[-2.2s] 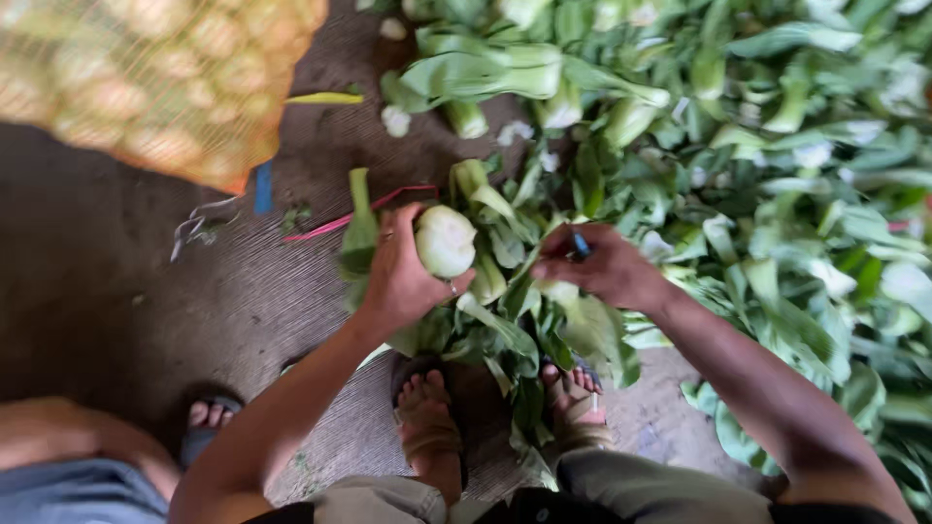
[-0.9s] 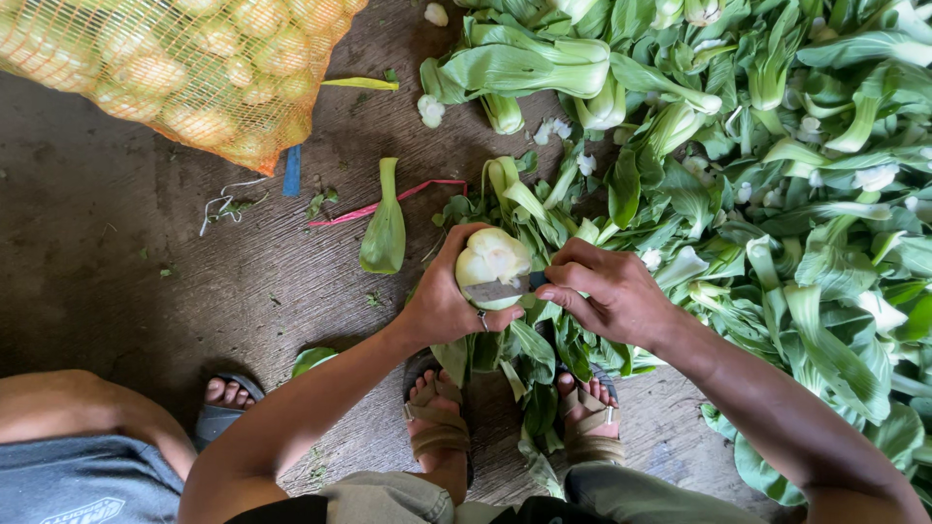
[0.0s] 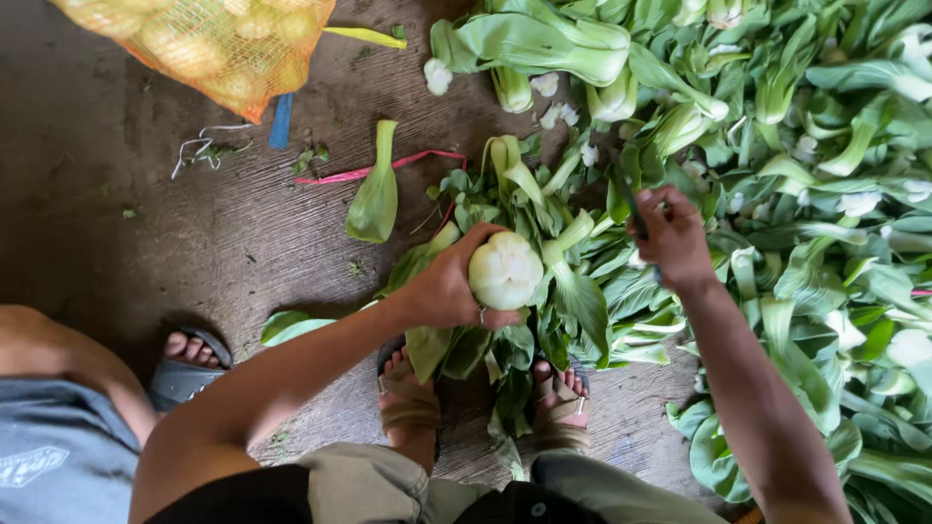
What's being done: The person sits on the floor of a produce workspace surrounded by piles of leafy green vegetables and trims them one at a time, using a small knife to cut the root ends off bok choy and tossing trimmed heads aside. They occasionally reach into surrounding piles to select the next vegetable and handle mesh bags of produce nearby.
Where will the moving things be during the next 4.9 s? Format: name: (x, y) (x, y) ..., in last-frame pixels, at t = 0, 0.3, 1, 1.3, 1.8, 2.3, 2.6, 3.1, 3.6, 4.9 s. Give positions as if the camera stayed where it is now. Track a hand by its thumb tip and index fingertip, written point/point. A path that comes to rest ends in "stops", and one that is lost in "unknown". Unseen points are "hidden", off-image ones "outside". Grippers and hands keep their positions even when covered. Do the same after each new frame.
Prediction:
small knife with blue handle: (633, 207) (537, 279) (609, 225) (531, 275) (618, 211) (557, 204) (588, 206) (573, 222) (704, 140) (728, 234)
bok choy with round pale base: (502, 277) (504, 273) (524, 290) (510, 281) (500, 280) (508, 269) (427, 213) (532, 242) (610, 187) hidden
left hand: (517, 325)/(515, 238) (520, 318)/(518, 237) (535, 342)/(531, 249) (527, 323)/(511, 238) (521, 329)/(511, 242) (523, 314)/(555, 210) (466, 242)/(420, 132) (553, 284)/(504, 172) (482, 226)/(478, 198) (467, 248)/(474, 217)
right hand: (644, 199)/(644, 214) (550, 285)/(554, 271) (599, 239)/(595, 246) (550, 290)/(554, 271) (604, 220)/(620, 208) (571, 232)/(573, 206) (601, 232)/(606, 207) (527, 273)/(546, 212) (621, 191)/(645, 154) (686, 269)/(690, 249)

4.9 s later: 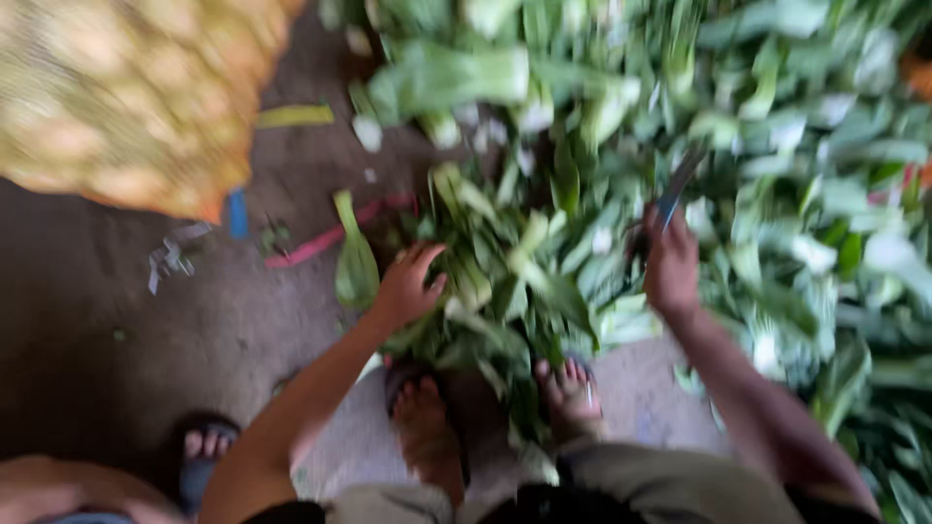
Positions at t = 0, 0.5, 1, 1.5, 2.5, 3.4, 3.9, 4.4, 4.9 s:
small knife with blue handle: (671, 198) (574, 221) (490, 295) (534, 252) (564, 264) (573, 249) (549, 256) (533, 242) (507, 257)
small slender bok choy: (457, 195) (457, 195) (432, 167) (377, 227) (465, 284) (460, 279) (458, 278) (470, 304) (403, 254)
small plump bok choy: (469, 277) (469, 277) (463, 282) (494, 260) (519, 277) (524, 261) (503, 266) (503, 283) (445, 265)
left hand: (438, 279)/(436, 249) (438, 224)/(433, 218) (448, 162)/(433, 152) (389, 234)/(396, 182) (495, 331)/(491, 236) (509, 298)/(478, 252) (492, 301)/(472, 250) (473, 315)/(483, 276) (431, 286)/(424, 228)
right hand: (644, 241)/(642, 222) (551, 240)/(549, 234) (474, 322)/(482, 285) (511, 293)/(514, 254) (520, 315)/(523, 250) (528, 300)/(544, 236) (528, 291)/(534, 264) (514, 301)/(522, 282) (527, 275)/(534, 256)

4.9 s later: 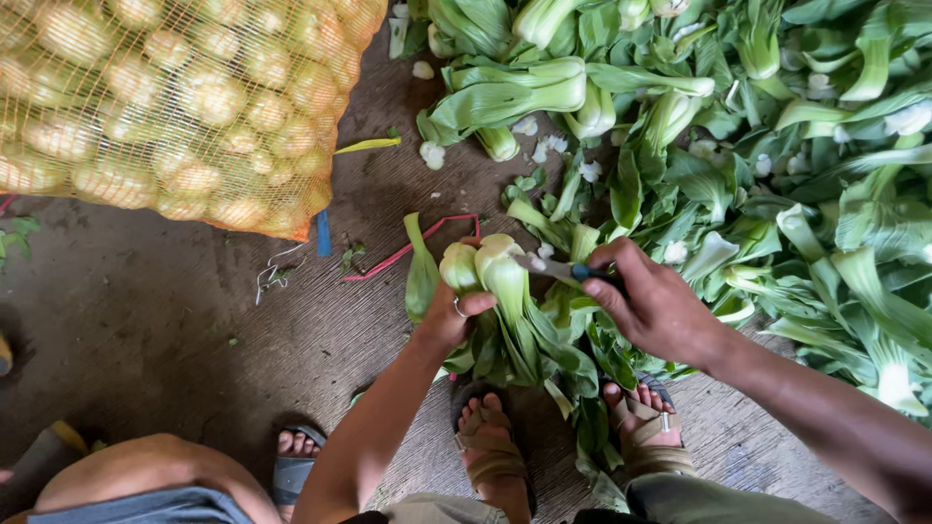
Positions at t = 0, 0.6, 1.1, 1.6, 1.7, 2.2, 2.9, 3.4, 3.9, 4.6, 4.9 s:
small knife with blue handle: (568, 271) (536, 297) (644, 215) (636, 256) (657, 231) (571, 285) (558, 292) (561, 301) (638, 246) (631, 256) (600, 292)
small slender bok choy: (462, 269) (469, 286) (473, 291) (466, 260) (463, 263) (491, 268) (503, 269) (518, 288) (515, 286) (539, 279) (553, 311)
small plump bok choy: (505, 279) (518, 281) (519, 297) (593, 268) (612, 273) (568, 300) (557, 301) (567, 299) (615, 256) (583, 269) (588, 301)
left hand: (491, 300)/(486, 244) (519, 324)/(502, 276) (514, 328)/(500, 264) (495, 270)/(472, 245) (482, 268)/(463, 236) (518, 281)/(481, 242) (518, 292)/(495, 244) (528, 307)/(499, 269) (534, 315)/(513, 273) (566, 324)/(566, 268) (568, 355)/(584, 298)
right hand: (589, 288)/(597, 269) (572, 314)/(564, 295) (639, 217)/(631, 219) (588, 291)/(587, 237) (603, 279)/(601, 230) (561, 326)/(564, 264) (552, 328)/(558, 263) (564, 329)/(560, 264) (600, 287)/(615, 236) (590, 287)/(586, 240) (582, 335)/(557, 283)

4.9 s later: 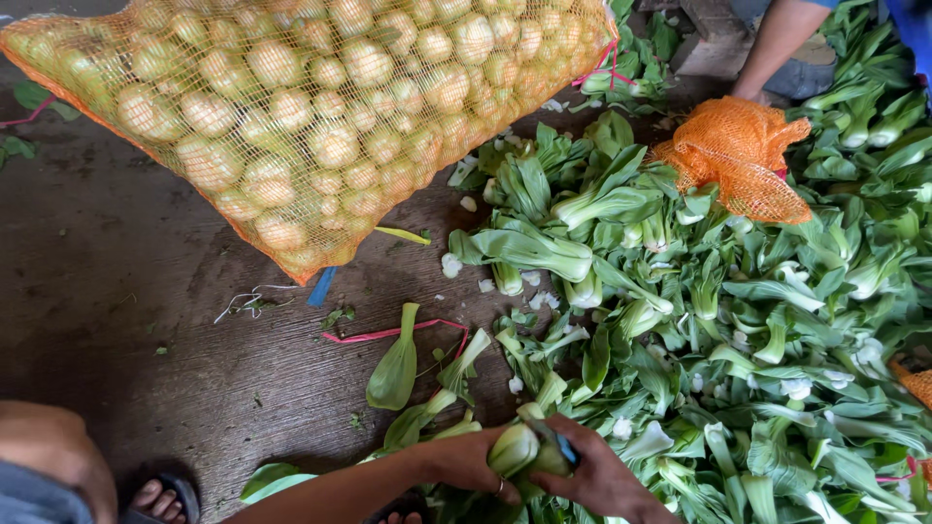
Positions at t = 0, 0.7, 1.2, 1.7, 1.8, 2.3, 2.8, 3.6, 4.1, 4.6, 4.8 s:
small knife with blue handle: (561, 445) (584, 436) (559, 438) (586, 479) (584, 483) outside outside (582, 463) (563, 480) (771, 421) (764, 432)
small slender bok choy: (511, 450) (479, 394) (483, 394) (528, 503) (526, 500) outside hidden hidden hidden hidden hidden
small plump bok choy: (546, 451) (513, 387) (510, 377) (549, 503) (550, 502) outside hidden hidden hidden hidden hidden
left hand: (514, 499)/(539, 448) (495, 381)/(509, 378) (476, 382)/(503, 372) (448, 408)/(458, 415) (447, 412)/(456, 421) (451, 403)/(462, 413) (443, 396)/(455, 406) (453, 439)/(459, 444) (472, 438)/(476, 436) outside outside
right hand: (534, 482)/(525, 423) (541, 445)/(565, 387) (516, 450)/(536, 398) (555, 495)/(552, 510) (555, 499)/(552, 513) outside outside (554, 427)/(538, 435) (549, 459)/(536, 464) (762, 397)/(749, 399) (742, 408)/(741, 416)

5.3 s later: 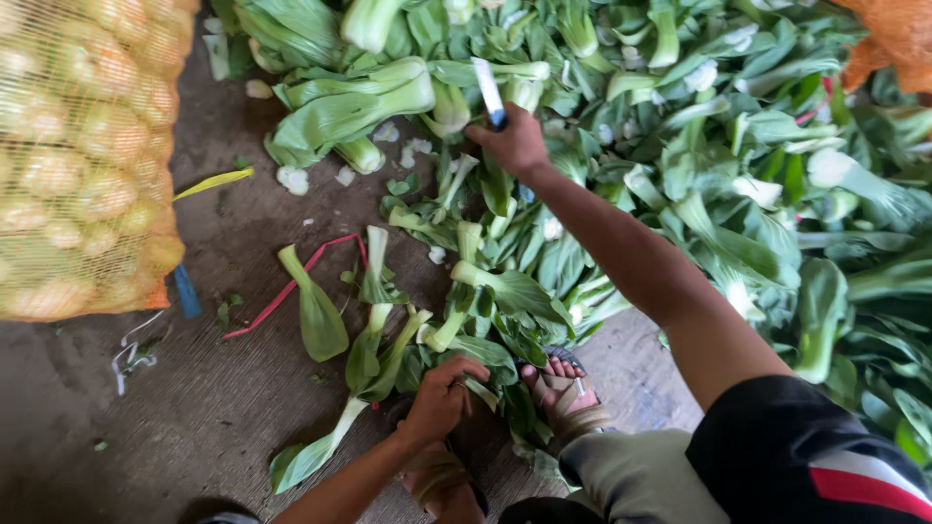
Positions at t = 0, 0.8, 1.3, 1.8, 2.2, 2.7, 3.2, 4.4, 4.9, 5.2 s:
small knife with blue handle: (495, 111) (475, 189) (466, 222) (426, 259) (405, 301) (412, 294) (459, 210) (462, 230) outside outside
large thick bok choy: (364, 103) (433, 241) (358, 295) (358, 294) (368, 293) (376, 302) (384, 313) (430, 280) (476, 291) hidden
left hand: (460, 383)/(481, 377) (388, 311)/(327, 253) (402, 315)/(336, 264) (401, 307)/(323, 271) (404, 307)/(332, 274) (415, 316)/(351, 283) (415, 331)/(352, 284) (449, 308)/(419, 279) (319, 275)/(358, 279) (366, 274)/(391, 280)
right hand: (468, 129)/(486, 114) (465, 260)/(409, 168) (445, 265)/(430, 235) (433, 278)/(415, 249) (417, 308)/(412, 277) (422, 286)/(419, 255) (456, 223)/(449, 214) (419, 242)/(445, 222) (438, 251)/(455, 248) outside

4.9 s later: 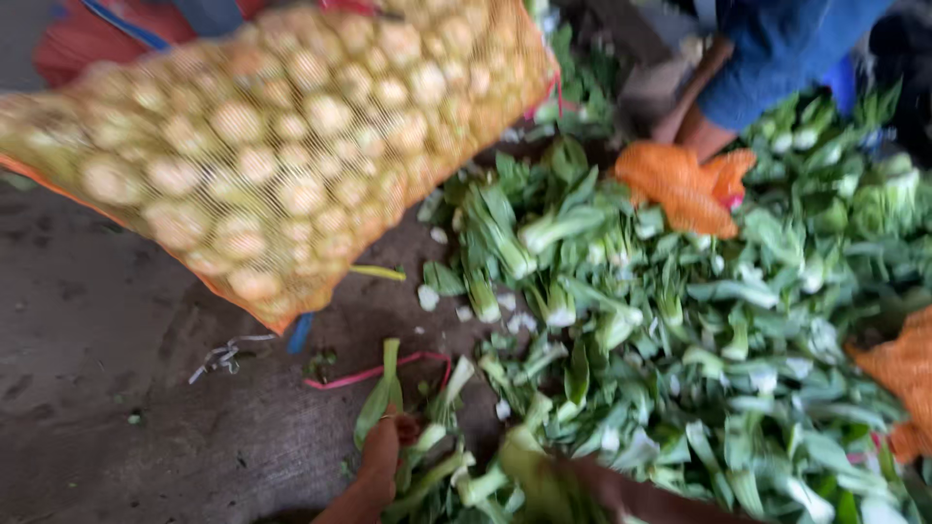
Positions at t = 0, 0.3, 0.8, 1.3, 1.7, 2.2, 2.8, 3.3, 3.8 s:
small knife with blue handle: (575, 236) (595, 94) (588, 505) (645, 371) (556, 314) (616, 369) (515, 439) (564, 400) (537, 453)
medium leafy bok choy: (555, 303) (555, 303) (555, 303) (555, 303) (546, 310) (557, 405) (476, 414) (478, 443) (512, 467)
left hand: (404, 394)/(427, 414) (440, 413)/(455, 431) (465, 523)/outside outside outside (523, 436)/(505, 369) (487, 439)/(472, 388) (499, 462)/(484, 415) (520, 513)/(510, 444)
right hand: (529, 423)/(533, 430) outside/(599, 13) (560, 489)/(551, 500) (622, 372)/(626, 375) (533, 322)/(573, 301) (586, 413)/(572, 338) (530, 456)/(544, 436) (552, 404)/(559, 403) (516, 482)/(517, 428)

